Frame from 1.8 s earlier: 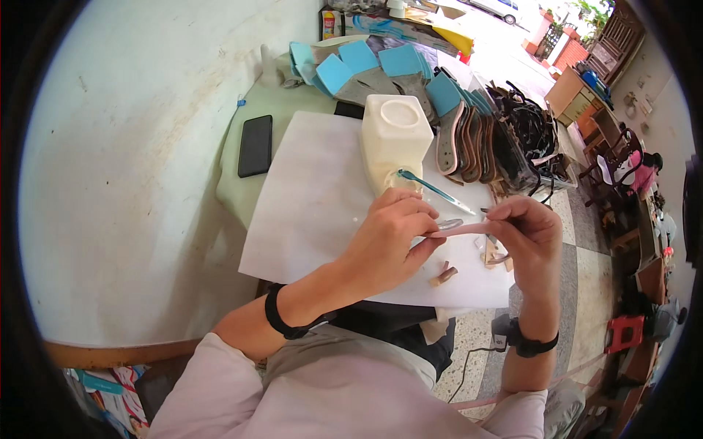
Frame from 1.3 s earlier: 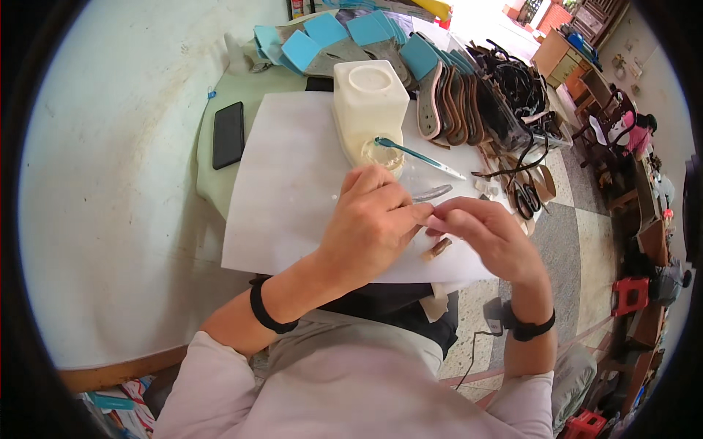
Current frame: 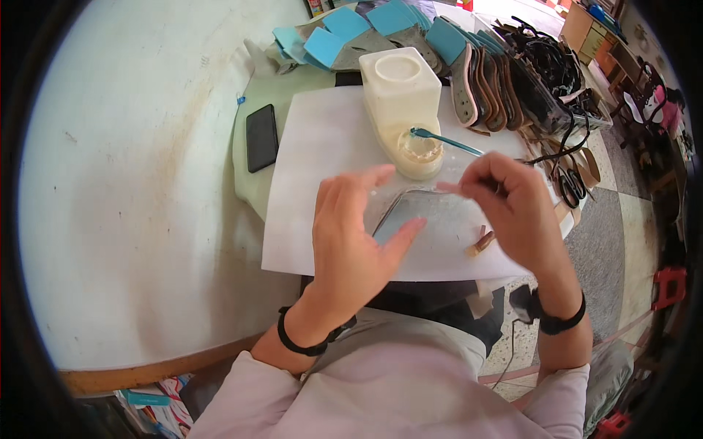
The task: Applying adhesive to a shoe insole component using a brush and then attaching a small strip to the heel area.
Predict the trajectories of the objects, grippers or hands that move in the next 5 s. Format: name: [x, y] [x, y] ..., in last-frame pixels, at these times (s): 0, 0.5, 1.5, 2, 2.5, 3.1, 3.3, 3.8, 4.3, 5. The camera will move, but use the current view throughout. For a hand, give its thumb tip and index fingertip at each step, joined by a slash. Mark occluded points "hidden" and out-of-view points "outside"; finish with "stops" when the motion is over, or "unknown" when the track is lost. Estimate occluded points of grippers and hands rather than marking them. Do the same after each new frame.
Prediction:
gray insole with blue toe pad: [415, 192] [399, 196] [416, 193] [423, 190] [425, 191] [424, 192] [420, 193] stops
pink edging strip: [450, 188] [415, 188] [416, 185] [419, 184] [419, 187] [421, 185] [422, 187] [421, 189] [417, 189] [415, 192]
left hand: [409, 220]/[391, 172] [417, 207]/[400, 164] [408, 188]/[406, 182] [406, 191]/[405, 184] [410, 193]/[405, 194] [403, 189]/[397, 191] [401, 189]/[394, 191] [402, 188]/[394, 193] [403, 186]/[394, 191] [406, 195]/[401, 192]
right hand: [464, 193]/[467, 188] [429, 182]/[433, 182] [423, 183]/[426, 178] [432, 178]/[433, 174] [434, 182]/[430, 178] [435, 179]/[432, 175] [434, 177]/[434, 178] [430, 184]/[434, 182] [427, 190]/[434, 187] [430, 197]/[438, 195]

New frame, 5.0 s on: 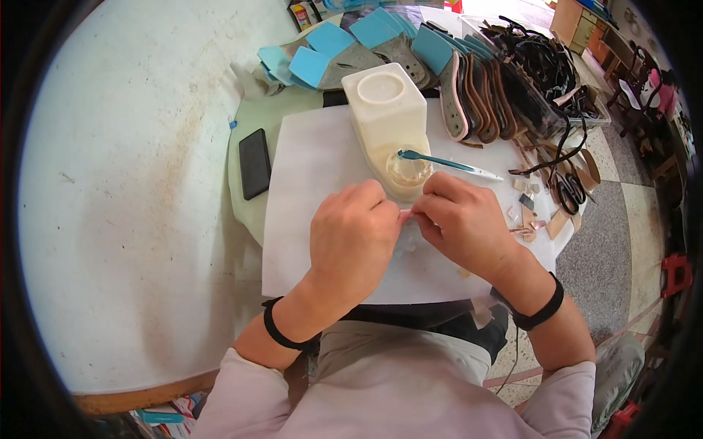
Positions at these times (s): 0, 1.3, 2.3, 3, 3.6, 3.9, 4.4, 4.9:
gray insole with blue toe pad: [406, 216] [422, 205] [421, 214] [422, 214] [422, 214] [424, 215] [417, 213] [418, 214]
pink edging strip: [406, 215] [427, 209] stops
left hand: [398, 218]/[391, 217] [403, 217]/[403, 216] [404, 217]/[404, 215] [403, 217]/[404, 214] [408, 217]/[401, 216] [419, 215]/[403, 215] [403, 212]/[402, 210] [401, 216]/[401, 210]
right hand: [422, 218]/[430, 216] [441, 206]/[443, 202] [448, 209]/[447, 207] [452, 213]/[449, 212] stops

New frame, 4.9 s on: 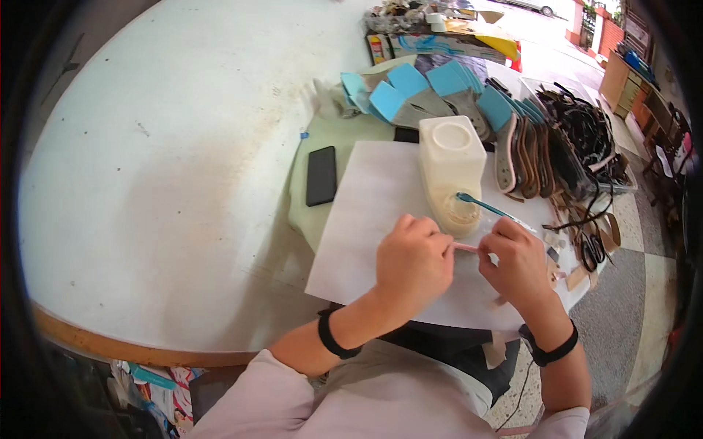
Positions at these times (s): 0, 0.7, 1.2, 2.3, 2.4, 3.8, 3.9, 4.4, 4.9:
gray insole with blue toe pad: [461, 249] [479, 247] [491, 245] [489, 246] [489, 246] [482, 250] stops
pink edging strip: [466, 248] [481, 246] [492, 244] [498, 250] [497, 251] [493, 250] stops
left hand: [447, 248]/[448, 242] [468, 255]/[470, 257] [468, 250]/[471, 250] stops
right hand: [485, 253]/[489, 253] [490, 257]/[490, 253] [491, 252]/[494, 246] [521, 244]/[524, 238] [522, 245]/[525, 238] [527, 236]/[528, 232] [526, 235]/[528, 231] [523, 235]/[524, 231] [521, 235]/[521, 232]

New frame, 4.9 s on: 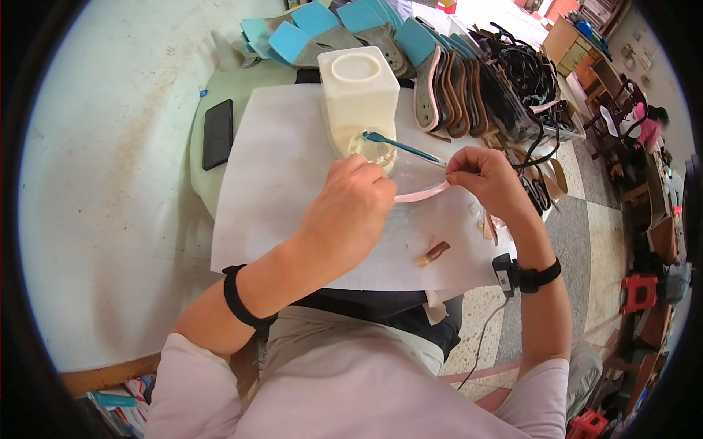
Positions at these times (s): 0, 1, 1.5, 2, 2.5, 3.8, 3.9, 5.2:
gray insole with blue toe pad: [401, 198] [419, 191] [356, 184] [355, 183] [352, 187] [345, 190] [345, 191] [318, 261]
pink edging strip: [415, 196] [429, 186] [436, 180] [439, 179] [439, 181] [434, 181] [434, 181] [353, 207]
left hand: [386, 203]/[386, 200] [396, 202]/[395, 201] [417, 208]/[419, 183] [429, 229]/[432, 181] [411, 210]/[424, 184] [421, 192]/[413, 195] [421, 192]/[414, 194] [306, 242]/[303, 238]
right hand: [451, 180]/[451, 176] [454, 173]/[454, 170] [452, 170]/[454, 167] [452, 170]/[453, 166] [452, 171]/[453, 168] [449, 172]/[450, 169] [448, 173]/[449, 169] [401, 231]/[402, 232]

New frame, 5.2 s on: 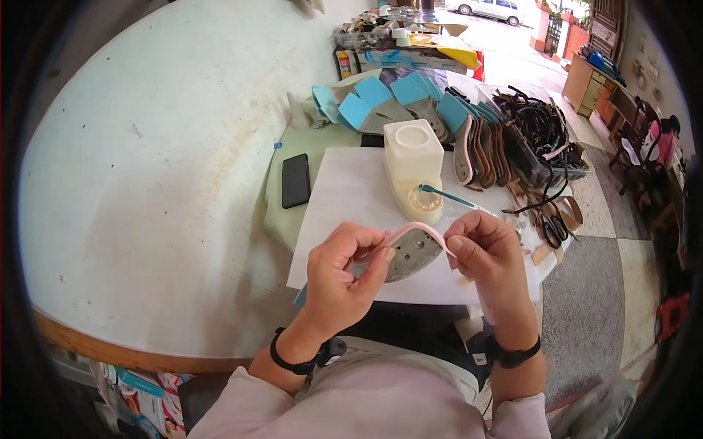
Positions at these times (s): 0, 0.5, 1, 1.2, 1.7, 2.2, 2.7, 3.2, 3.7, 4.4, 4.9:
gray insole with blue toe pad: [393, 261] [398, 266] [408, 280] [404, 277] [403, 271] [396, 268] [399, 272] [403, 273] [405, 278] [393, 269] [392, 265]
pink edging strip: [417, 225] [418, 225] [417, 232] [411, 229] [411, 222] [405, 229] [405, 230] [406, 228] [409, 230] [389, 211] [389, 211]
left hand: [385, 250]/[384, 246] [392, 254]/[391, 246] [407, 252]/[408, 227] [424, 235]/[426, 211] [410, 220]/[405, 222] [388, 212]/[388, 217] [388, 212]/[394, 219] [388, 212]/[396, 219] [394, 212]/[401, 220] [402, 222]/[376, 195] [403, 220]/[375, 192]
right hand: [447, 239]/[448, 242] [447, 245]/[446, 242] [433, 238]/[434, 235] [428, 236]/[430, 232] [421, 228]/[422, 228] [426, 240]/[425, 243] [424, 251]/[423, 247] [418, 257]/[421, 255] [416, 260]/[420, 255] [422, 254]/[425, 252] [415, 261]/[419, 258]

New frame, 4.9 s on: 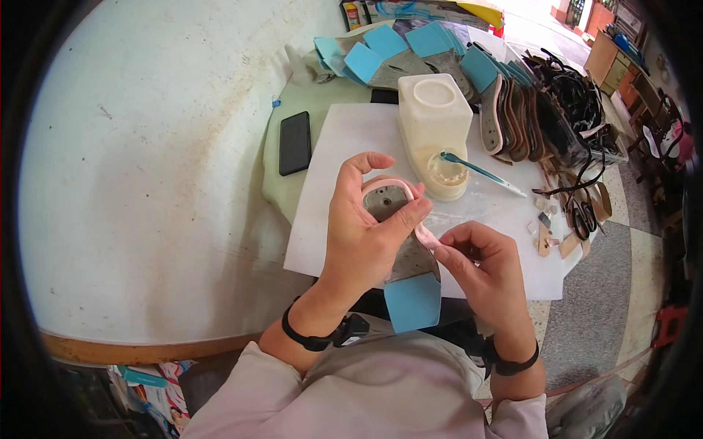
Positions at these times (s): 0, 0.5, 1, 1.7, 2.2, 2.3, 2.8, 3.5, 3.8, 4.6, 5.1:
gray insole with blue toe pad: [408, 257] [408, 255] [410, 259] [410, 263] [415, 257] [423, 257] [410, 258] [406, 257] [403, 255] [403, 256] [402, 261]
pink edging strip: [408, 187] [406, 184] [404, 186] [411, 187] [417, 178] [415, 179] [409, 170] [406, 175] [405, 175] [399, 184] [408, 191]
left hand: [425, 201]/[390, 161] [423, 199]/[387, 160] [419, 195]/[385, 162] [428, 195]/[395, 164] [436, 205]/[382, 139] [437, 211]/[379, 141] [431, 215]/[401, 167] [430, 216]/[402, 167] [427, 211]/[401, 165] [427, 214]/[405, 174] [429, 222]/[412, 184]
right hand: [435, 250]/[441, 246] [442, 240]/[447, 243] [439, 250]/[444, 248] [439, 259]/[446, 253] [442, 250]/[443, 246] [444, 247]/[446, 244] [441, 241]/[443, 241] [445, 252]/[446, 255] [441, 254]/[443, 256] [438, 261]/[443, 259] [429, 264]/[432, 264]

